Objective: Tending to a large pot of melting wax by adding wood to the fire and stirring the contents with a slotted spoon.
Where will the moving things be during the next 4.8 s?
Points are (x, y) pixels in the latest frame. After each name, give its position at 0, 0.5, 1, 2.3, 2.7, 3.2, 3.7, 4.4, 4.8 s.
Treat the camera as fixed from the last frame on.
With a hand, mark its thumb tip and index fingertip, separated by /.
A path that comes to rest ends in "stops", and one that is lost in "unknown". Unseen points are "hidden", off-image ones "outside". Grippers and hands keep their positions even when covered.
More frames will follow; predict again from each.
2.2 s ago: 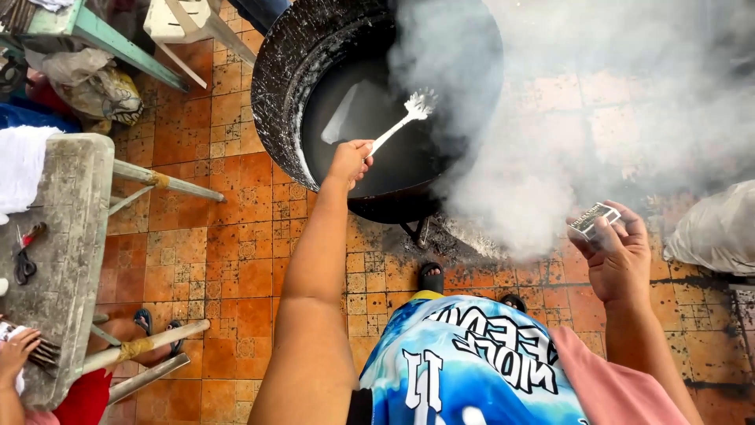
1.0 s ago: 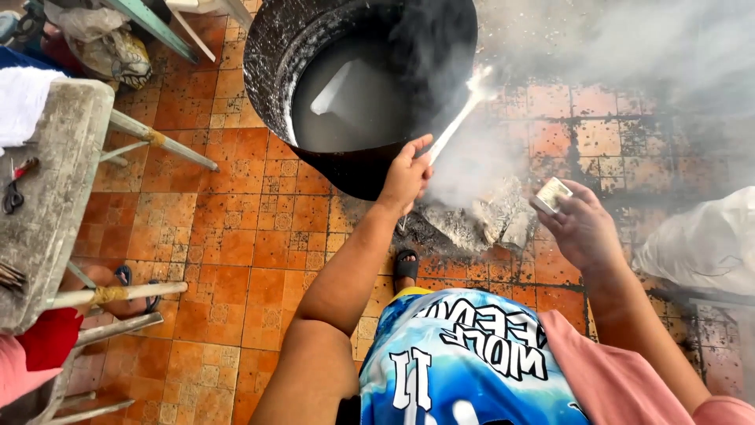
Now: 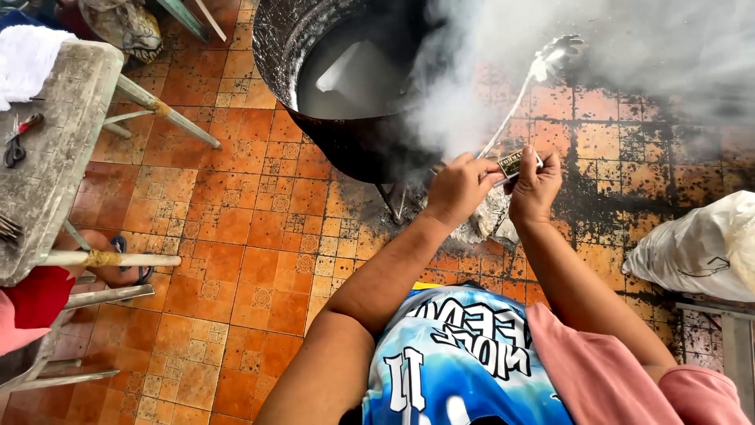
metal slotted spoon: (514, 109) (506, 109) (496, 79) (555, 107) (561, 96) (579, 88) (576, 105) (580, 116) (590, 117)
small matchbox: (514, 164) (509, 164) (503, 165) (530, 116) (546, 125) (570, 121) (569, 140) (567, 152) (574, 159)
matchstick: hidden hidden hidden hidden hidden (572, 107) (505, 149) hidden hidden
left hand: (502, 177)/(498, 170) (491, 174)/(488, 171) (494, 143)/(489, 141) (498, 145)/(502, 150) (503, 119)/(513, 110) (568, 110)/(571, 104) (501, 146)/(502, 141) (473, 163)/(471, 158) (504, 200)/(500, 201)
right hand: (531, 147)/(531, 162) (506, 153)/(519, 156) (499, 164)/(508, 146) (528, 119)/(528, 114) (546, 137)/(545, 117) (580, 130)/(571, 112) (581, 149)/(570, 126) (573, 162)/(570, 135) (580, 174)/(576, 140)

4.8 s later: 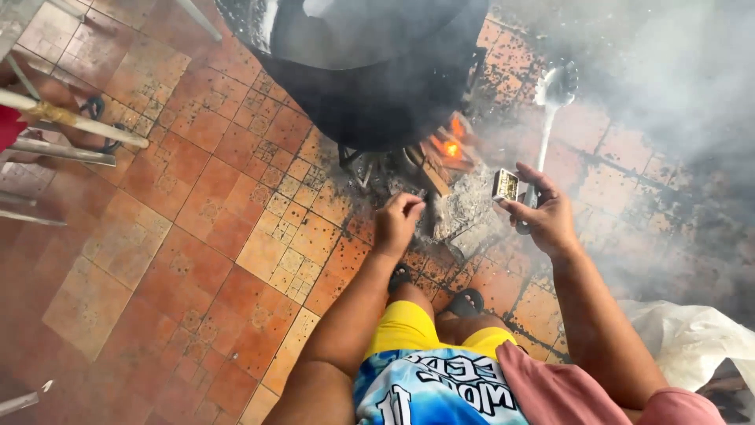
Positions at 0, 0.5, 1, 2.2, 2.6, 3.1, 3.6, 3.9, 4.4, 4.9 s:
metal slotted spoon: (544, 144) (539, 190) (540, 225) outside outside (746, 144) (745, 134) (738, 132) (732, 157) (714, 192)
small matchbox: (506, 187) (498, 263) (510, 297) (744, 317) (747, 301) (715, 230) (713, 215) (706, 218) (704, 237) (694, 265)
left hand: (423, 202)/(419, 201) (499, 260)/(497, 258) (511, 302)/(504, 288) (510, 333)/(502, 334) (551, 353)/(543, 354) (555, 305)/(546, 308) (550, 290)/(542, 291) (548, 289)/(542, 293) (542, 294)/(535, 296) (545, 314)/(542, 316)
right hand: (503, 206)/(521, 166) (497, 286)/(511, 235) (504, 323)/(513, 271) (729, 349)/(745, 287) (736, 331)/(747, 272) (714, 262)/(720, 207) (710, 247)/(715, 193) (703, 251)/(705, 197) (703, 269)/(703, 216) (692, 298)/(686, 243)

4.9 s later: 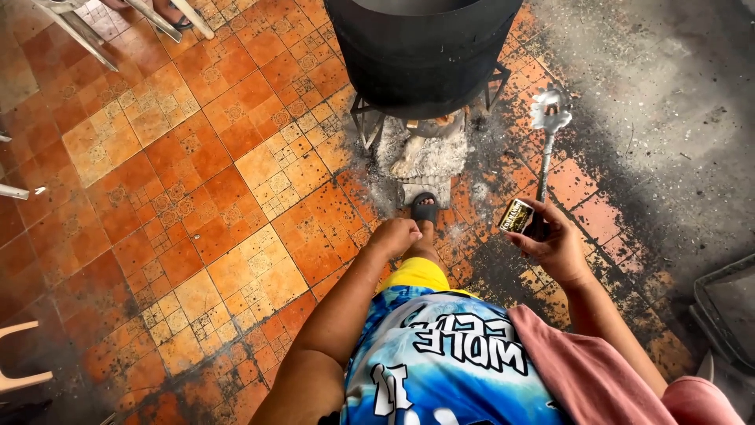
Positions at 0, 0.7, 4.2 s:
small matchbox: (516, 217) (504, 238) hidden
left hand: (417, 236)/(417, 240) (513, 203)/(522, 215) (431, 335)/(428, 331)
right hand: (503, 239)/(519, 202) (488, 255)/(511, 215) outside

